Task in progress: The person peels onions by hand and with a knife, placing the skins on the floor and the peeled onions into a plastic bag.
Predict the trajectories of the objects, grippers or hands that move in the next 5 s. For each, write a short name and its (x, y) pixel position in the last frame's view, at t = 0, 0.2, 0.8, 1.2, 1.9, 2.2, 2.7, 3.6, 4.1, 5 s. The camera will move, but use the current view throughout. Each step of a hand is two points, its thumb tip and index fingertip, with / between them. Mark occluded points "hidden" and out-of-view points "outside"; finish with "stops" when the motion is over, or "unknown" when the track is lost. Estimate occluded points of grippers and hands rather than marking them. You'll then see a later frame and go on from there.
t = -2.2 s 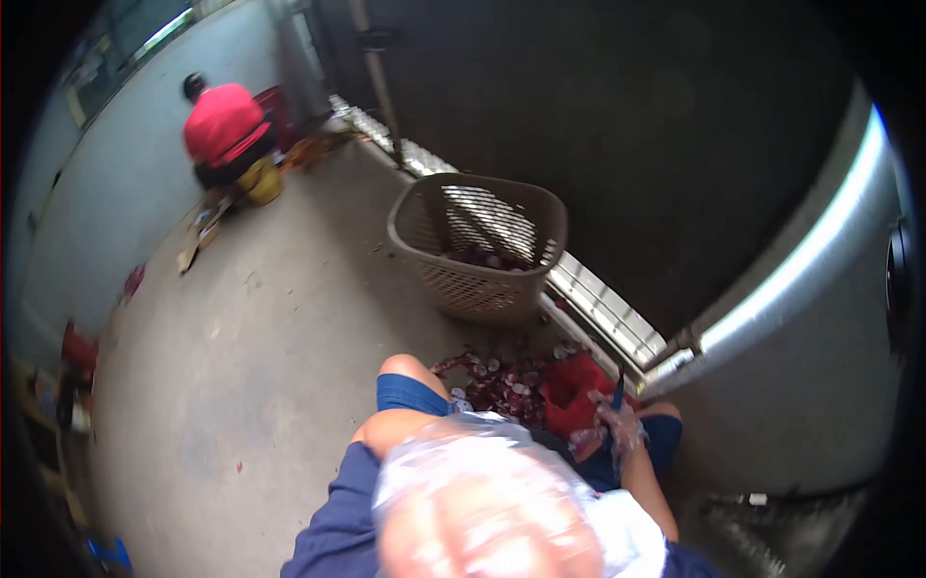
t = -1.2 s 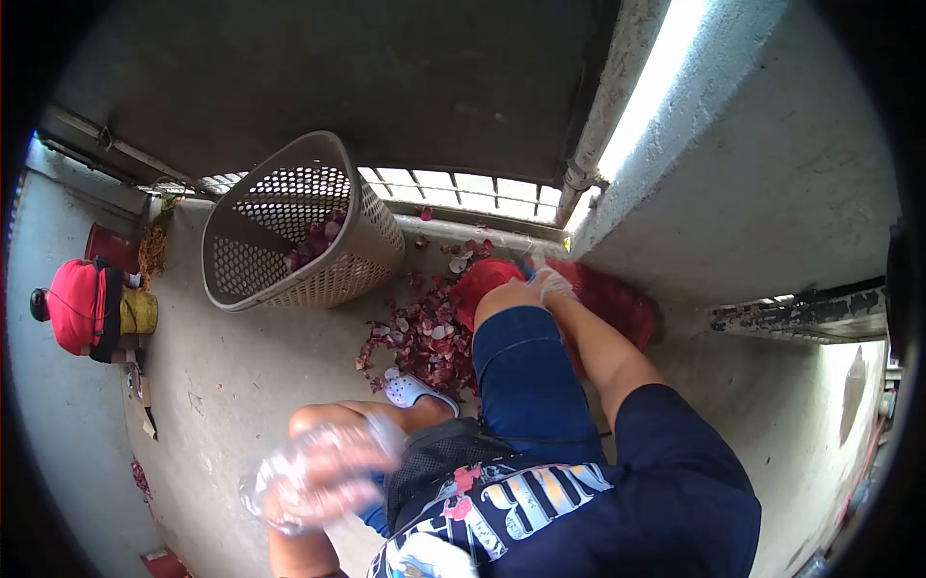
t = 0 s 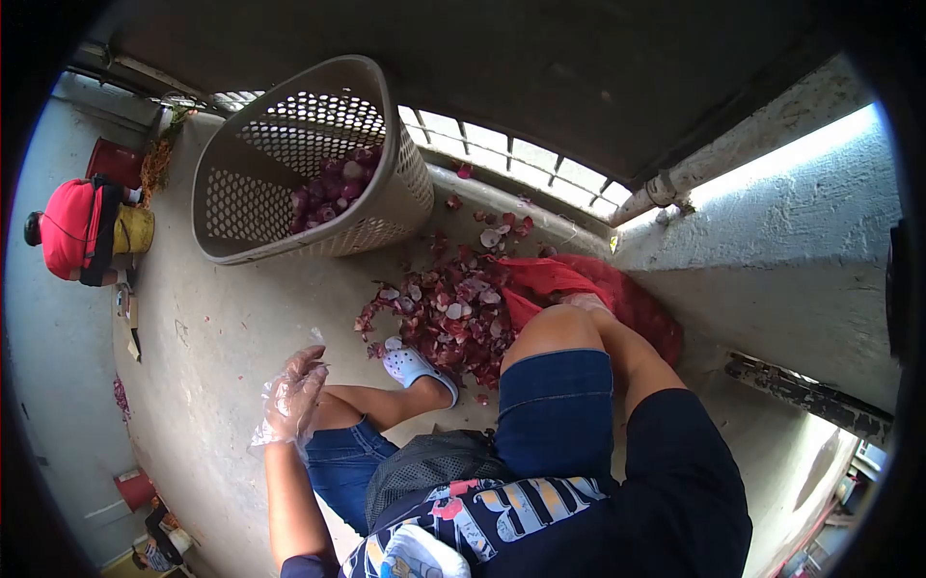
small knife with blue handle: hidden hidden hidden hidden hidden (559, 288) (588, 257) (434, 470) (464, 461) (442, 450)
red onion: hidden hidden hidden hidden hidden hidden (556, 287) (421, 438) (441, 450) (419, 429)
red mesh onion sack: (593, 296) (595, 301) (601, 296) (608, 299) (627, 312) (566, 376) stops
left hand: (323, 370)/(320, 349) (340, 369)/(340, 347) (351, 387)/(349, 365) (352, 396)/(351, 373) (372, 385)/(373, 362) (388, 380)/(391, 356) (439, 406)/(430, 360) (381, 416)/(426, 415) (408, 440)/(444, 428) (378, 417)/(417, 397)
right hand: (558, 320)/(562, 314) (564, 312)/(570, 308) (566, 311)/(568, 298) (569, 304)/(572, 306) (558, 307)/(559, 305) (565, 309)/(566, 292) (559, 299)/(540, 274) (453, 490)/(438, 431) (478, 487)/(448, 434) (464, 475)/(453, 413)

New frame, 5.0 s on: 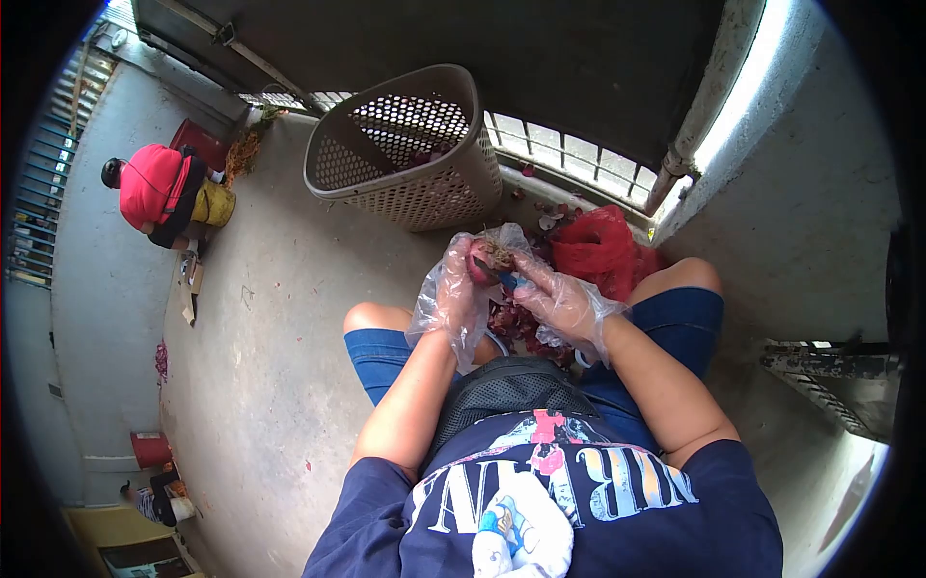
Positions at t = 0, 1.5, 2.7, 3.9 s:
red onion: (486, 262) (465, 260) (486, 254) (478, 267)
left hand: (461, 236)/(488, 240) (443, 236)/(458, 261) (463, 230)/(485, 234) (470, 237)/(486, 247)
right hand: (517, 296)/(513, 252) (532, 265)/(536, 239) (511, 295)/(510, 248) (516, 309)/(505, 255)

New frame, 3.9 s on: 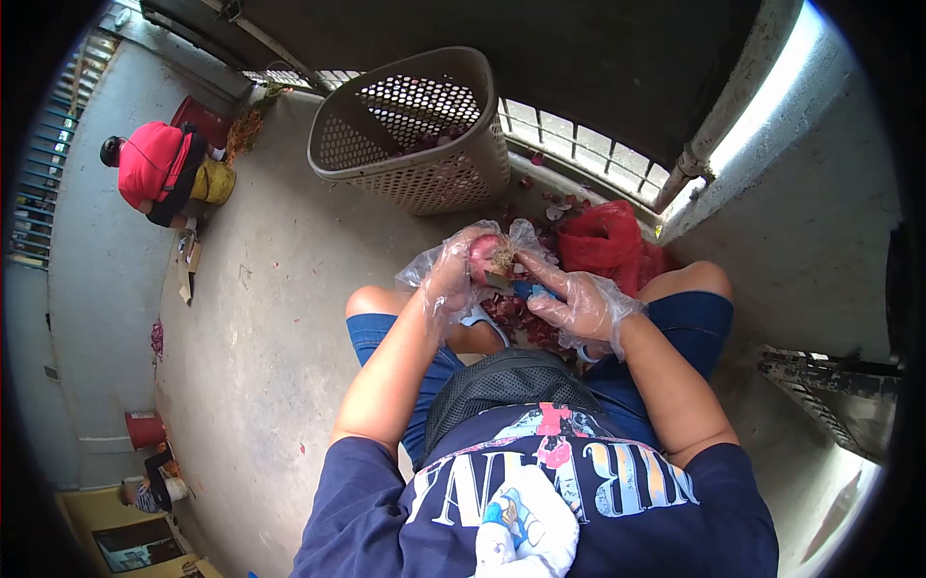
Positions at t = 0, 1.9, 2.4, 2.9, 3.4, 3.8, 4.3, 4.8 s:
small knife with blue handle: (518, 288) (608, 288) (572, 260) (561, 262) (536, 265) (510, 268) (513, 276) (510, 278)
red onion: (491, 259) hidden hidden (340, 258) (477, 235) (492, 238) (493, 246) (493, 253)
left hand: (484, 227)/(500, 238) (337, 316)/(332, 306) (392, 389)/(389, 391) (347, 243)/(329, 246) (450, 205)/(479, 208) (469, 207)/(498, 213) (471, 214)/(495, 220) (483, 224)/(499, 226)
right hand: (531, 306)/(521, 248) (588, 230)/(583, 223) (553, 230)/(552, 216) (541, 227)/(540, 215) (508, 283)/(511, 231) (518, 286)/(520, 227) (518, 294)/(518, 237) (517, 295)/(518, 239)

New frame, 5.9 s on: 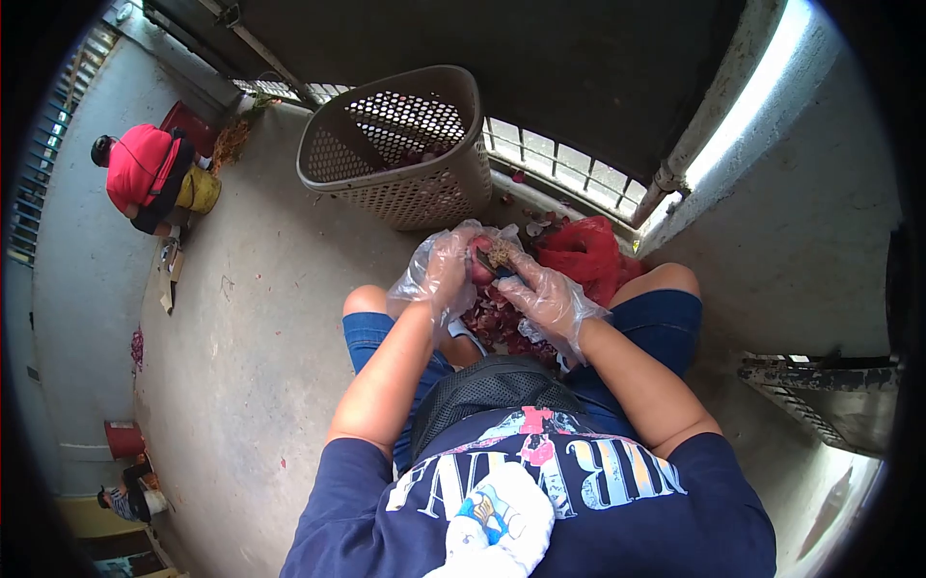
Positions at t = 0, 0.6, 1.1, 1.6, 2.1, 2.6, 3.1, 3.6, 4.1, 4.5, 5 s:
small knife with blue handle: (501, 272) (504, 265) (504, 272) (505, 280) (508, 276) (498, 279) (496, 287) (494, 284) (515, 251) (543, 286) (499, 284)
left hand: (472, 231)/(489, 241) (452, 223)/(484, 230) (496, 278)/(482, 236) (485, 287)/(488, 236) (484, 283)/(488, 244) (459, 231)/(482, 234) (467, 222)/(490, 231) (466, 225)/(484, 233) (476, 238)/(490, 237) (459, 262)/(472, 241) (460, 229)/(483, 237)
right hand: (502, 286)/(502, 245) (505, 277)/(501, 242) (507, 276)/(504, 247) (510, 298)/(500, 248) (513, 293)/(501, 252) (505, 298)/(501, 241) (501, 301)/(502, 246) (500, 300)/(498, 245) (513, 262)/(510, 238) (527, 257)/(508, 257) (504, 301)/(500, 250)

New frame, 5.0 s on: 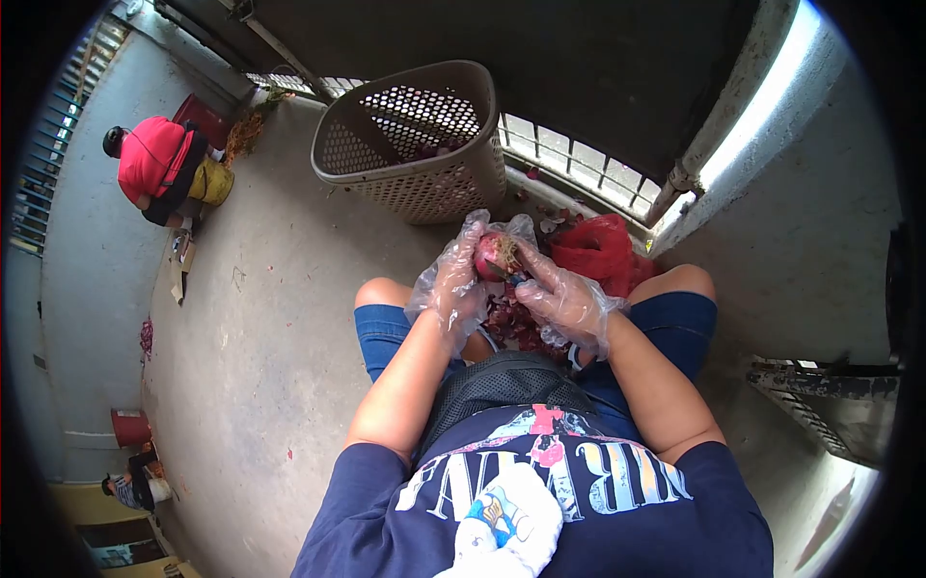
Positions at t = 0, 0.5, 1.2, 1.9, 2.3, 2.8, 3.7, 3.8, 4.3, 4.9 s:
small knife with blue handle: (514, 277) (510, 275) (517, 263) (528, 264) (511, 277) (514, 274) (505, 274) (506, 272) (514, 260) (522, 250)
red onion: (495, 256) (496, 254) (500, 249) (479, 245) (489, 255) (491, 256) (496, 263) (496, 262) (501, 257) (496, 247)
left hand: (475, 222)/(498, 231) (486, 233)/(490, 234) (507, 262)/(495, 226) (458, 237)/(476, 230) (476, 225)/(496, 234) (478, 231)/(492, 233) (484, 234)/(501, 236) (496, 248)/(496, 240) (509, 265)/(499, 238) (491, 252)/(491, 228)
right hand: (518, 294)/(516, 243) (513, 291)/(512, 243) (518, 276)/(515, 237) (530, 274)/(520, 257) (520, 292)/(517, 244) (517, 290)/(513, 242) (513, 292)/(509, 239) (512, 287)/(509, 238) (514, 271)/(508, 233) (529, 263)/(514, 240)

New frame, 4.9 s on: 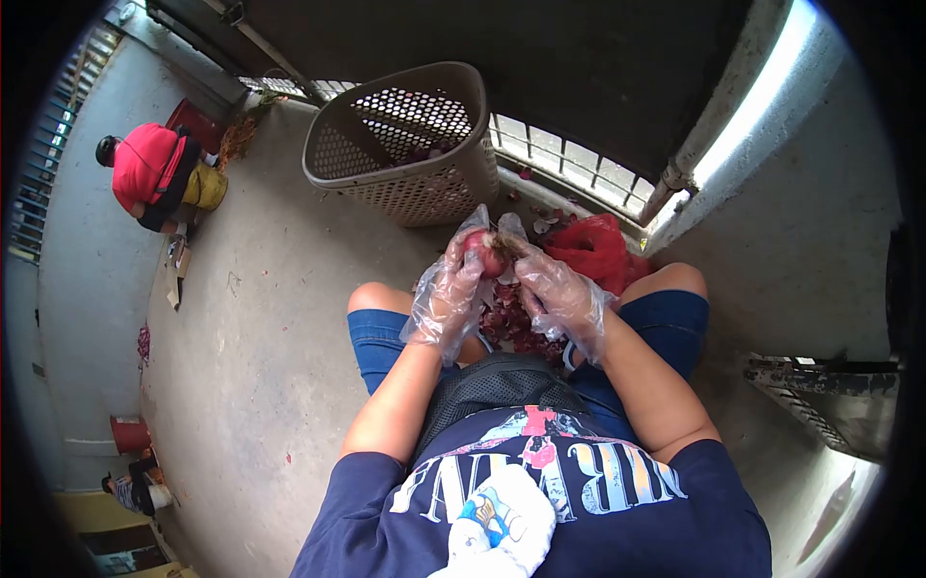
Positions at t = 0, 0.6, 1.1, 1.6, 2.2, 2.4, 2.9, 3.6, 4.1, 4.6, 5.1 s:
small knife with blue handle: (512, 256) (502, 272) (499, 277) (488, 311) (475, 304) (475, 310) (477, 293) (474, 280) (467, 300) (472, 296) (472, 283)
red onion: (486, 253) (485, 256) (479, 257) (477, 290) (468, 289) (468, 293) (474, 283) (466, 275) (464, 286) (472, 287) (469, 279)
left hand: (480, 258)/(480, 233) (453, 236)/(495, 237) (448, 226)/(488, 226) (460, 265)/(489, 272) (449, 262)/(484, 265) (455, 262)/(487, 270) (451, 256)/(485, 256) (452, 252)/(481, 250) (455, 257)/(480, 258) (456, 257)/(485, 260) (450, 260)/(477, 259)
right hand: (518, 269)/(504, 245) (500, 289)/(496, 240) (503, 292)/(503, 241) (490, 326)/(497, 276) (476, 320)/(476, 269) (476, 324)/(476, 271) (480, 309)/(480, 265) (470, 289)/(479, 255) (467, 315)/(469, 264) (472, 307)/(479, 266) (464, 295)/(478, 264)

